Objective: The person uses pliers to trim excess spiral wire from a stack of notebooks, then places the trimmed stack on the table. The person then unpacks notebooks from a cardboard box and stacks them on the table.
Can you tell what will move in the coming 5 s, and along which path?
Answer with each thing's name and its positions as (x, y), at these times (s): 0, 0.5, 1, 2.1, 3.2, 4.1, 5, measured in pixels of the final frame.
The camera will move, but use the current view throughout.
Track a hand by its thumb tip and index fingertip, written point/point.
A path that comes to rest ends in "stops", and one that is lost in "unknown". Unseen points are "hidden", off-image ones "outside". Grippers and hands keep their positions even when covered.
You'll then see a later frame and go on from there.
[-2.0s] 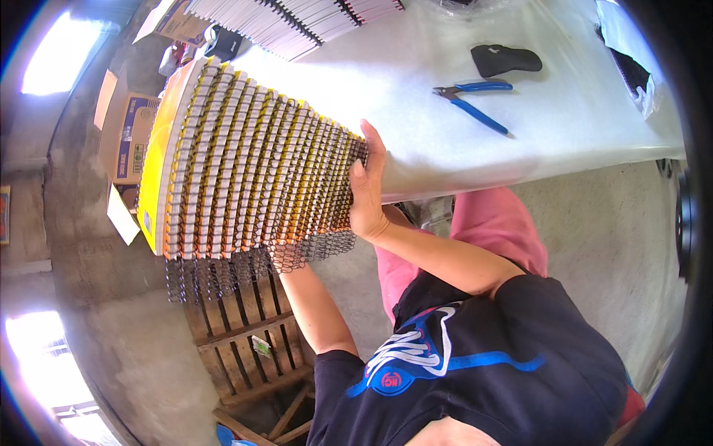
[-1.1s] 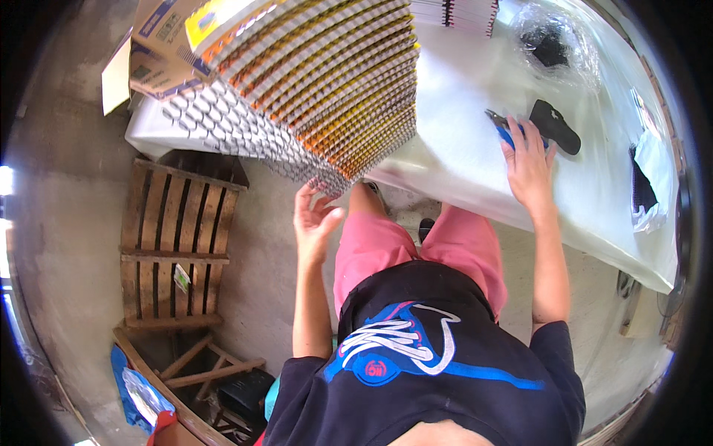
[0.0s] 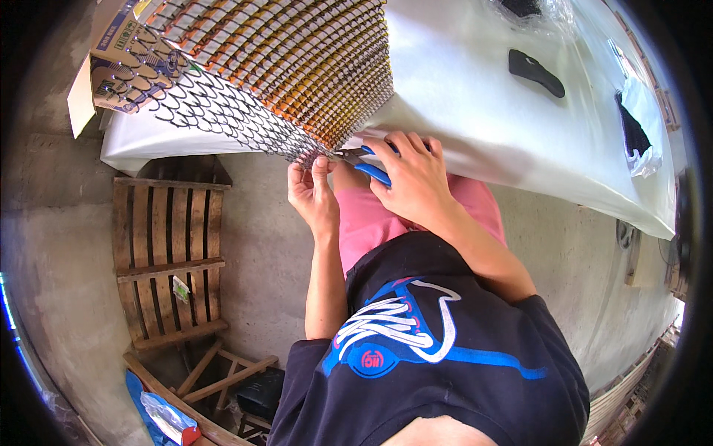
blue-handled pliers: (362, 161) (361, 163) (369, 159) (366, 160) (365, 161) (378, 164) (363, 159)
right hand: (375, 178)/(373, 147) (376, 176)/(369, 148) (374, 176)/(374, 143) (363, 179)/(368, 144) (365, 180)/(365, 153) (370, 182)/(378, 149) (355, 175)/(358, 148)

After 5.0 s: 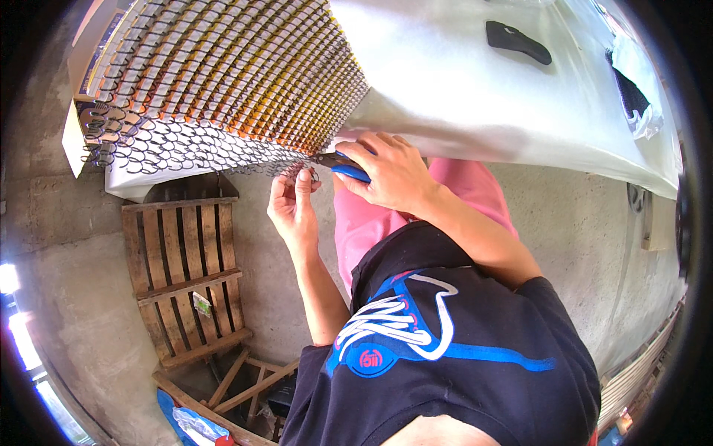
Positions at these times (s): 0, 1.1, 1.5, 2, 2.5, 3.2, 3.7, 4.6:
bunch of black wire clippings: (305, 176) (305, 195) (298, 192) (288, 187) (287, 187) (289, 190) (304, 188) (281, 186)
left hand: (302, 172)/(305, 172) (288, 190)/(300, 181) (289, 168)/(293, 160) (292, 162)/(297, 164) (292, 163)/(296, 163) (295, 167)/(296, 161) (277, 187)/(288, 168) (283, 167)/(282, 158)
right hand: (344, 177)/(342, 149) (354, 180)/(357, 147) (340, 177)/(338, 143) (346, 175)/(346, 143) (352, 176)/(349, 150) (346, 169)/(338, 141) (350, 165)/(341, 132) (347, 159)/(335, 134)

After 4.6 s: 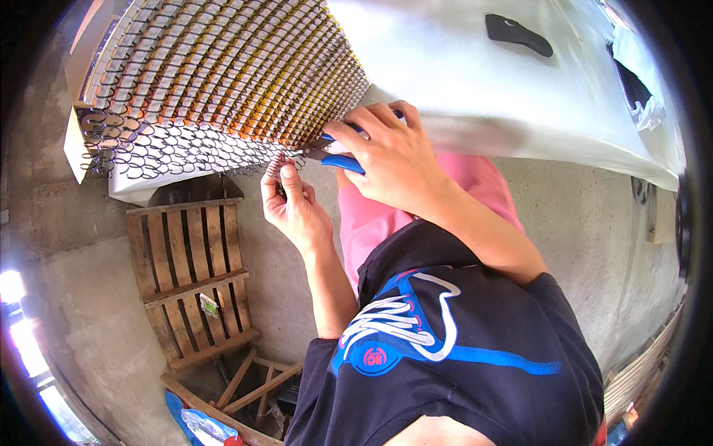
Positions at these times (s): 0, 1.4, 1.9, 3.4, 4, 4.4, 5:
blue-handled pliers: (332, 152) (331, 144) (325, 147) (312, 144) (309, 142) (317, 142) (310, 138)
bunch of black wire clippings: (283, 186) (291, 183) (269, 181) (267, 182) (266, 176) (261, 174) (256, 179)
left hand: (285, 166)/(283, 158) (259, 180)/(274, 158) (265, 161)/(271, 160) (262, 167)/(262, 155) (253, 167)/(251, 149) (249, 166)/(249, 152) (249, 169)/(245, 152)
right hand: (348, 157)/(335, 132) (349, 157)/(332, 120) (346, 162)/(331, 134) (336, 155)/(321, 131) (331, 160)/(312, 123) (336, 159)/(317, 125) (333, 155)/(311, 118)

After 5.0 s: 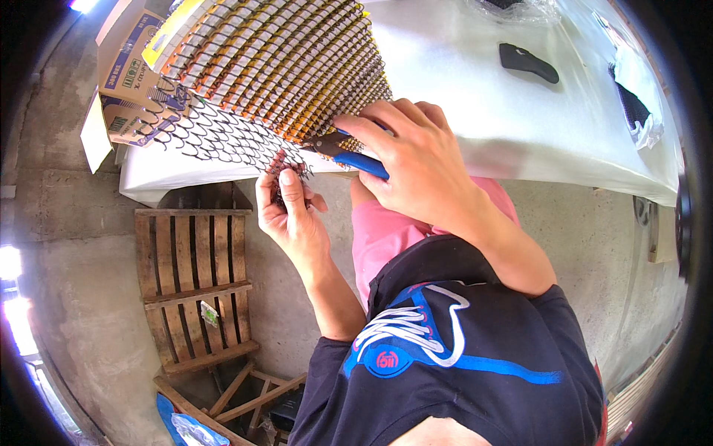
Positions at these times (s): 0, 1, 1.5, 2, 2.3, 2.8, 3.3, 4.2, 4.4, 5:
blue-handled pliers: (345, 148) (348, 143) (338, 148) (515, 117) (595, 127) (585, 122) (440, 138) (335, 143) (340, 145) (330, 142)
bunch of black wire clippings: (290, 182) (289, 179) (283, 172) (457, 180) (498, 32) hidden hidden hidden hidden hidden
left hand: (285, 171)/(280, 155) (283, 172)/(273, 150) (281, 167)/(280, 151) (446, 167)/(463, 165) (487, 10)/(501, 14) (542, 33)/(552, 27) (265, 185)/(213, 176) (263, 152)/(266, 147) (257, 152)/(265, 148) (258, 162)/(263, 153)
right hand: (363, 166)/(349, 129) (367, 158)/(348, 121) (359, 159)/(339, 129) (509, 131)/(515, 98) (583, 127)/(596, 112) (582, 135)/(594, 114) (440, 156)/(433, 110) (359, 152)/(347, 123) (360, 152)/(345, 116) (356, 151)/(338, 121)

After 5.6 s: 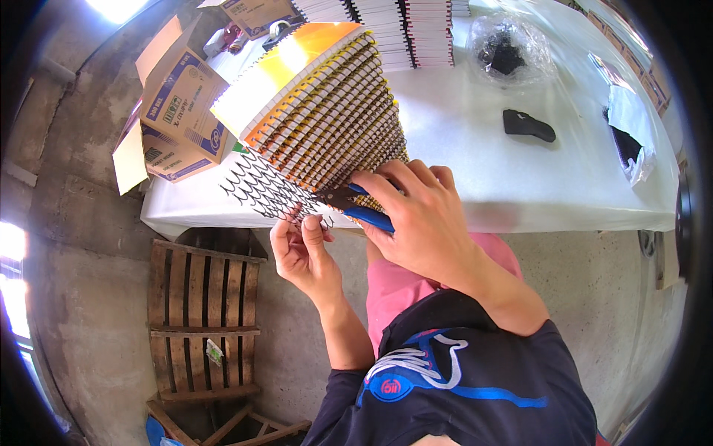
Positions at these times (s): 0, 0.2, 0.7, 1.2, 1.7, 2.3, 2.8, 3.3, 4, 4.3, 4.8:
blue-handled pliers: (356, 204) (356, 205) (360, 202) (355, 195) (352, 199) (344, 199) (353, 194) (349, 187) (352, 184) (344, 188) (340, 189)
bunch of black wire clippings: (310, 222) (310, 223) (295, 242) (290, 230) (283, 215) (285, 217) (311, 230) (288, 241) (272, 209) (273, 212) (276, 217)
left hand: (303, 217)/(294, 206) (306, 218)/(294, 211) (287, 235)/(292, 231) (277, 219)/(284, 197) (285, 202)/(292, 199) (290, 209)/(293, 205) (272, 215)/(297, 210) (255, 230)/(261, 185) (270, 195)/(282, 192) (275, 196)/(281, 191) (276, 200)/(282, 195)
right hand: (373, 220)/(362, 181) (377, 214)/(366, 186) (383, 215)/(365, 175) (381, 213)/(364, 170) (377, 216)/(363, 181) (364, 214)/(357, 180) (376, 208)/(360, 169) (371, 204)/(355, 160) (377, 199)/(356, 158) (363, 202)/(350, 162) (358, 204)/(346, 166)

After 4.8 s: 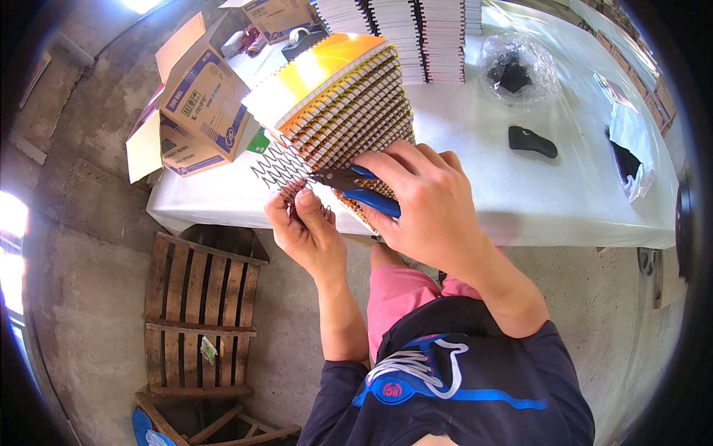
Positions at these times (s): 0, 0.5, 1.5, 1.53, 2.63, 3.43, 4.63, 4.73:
blue-handled pliers: (356, 185) (412, 186) (550, 184) (546, 177) (370, 178) (353, 173) (347, 156) (346, 158)
bunch of black wire clippings: (294, 207) (344, 252) hidden hidden hidden hidden hidden hidden
bunch of black wire clippings: hidden hidden hidden hidden hidden (295, 188) (282, 160) (285, 162)
left hand: (297, 191)/(301, 188) (312, 222)/(338, 217) (559, 168)/(564, 160) (559, 198)/(564, 188) (297, 182)/(283, 170) (302, 190)/(286, 178) (260, 161)/(288, 164) (265, 157)/(288, 166)
right hand: (372, 201)/(365, 164) (409, 203)/(406, 160) (547, 194)/(555, 167) (548, 193)/(556, 166) (387, 194)/(374, 153) (374, 185)/(366, 147) (365, 176)/(358, 125) (374, 179)/(359, 130)

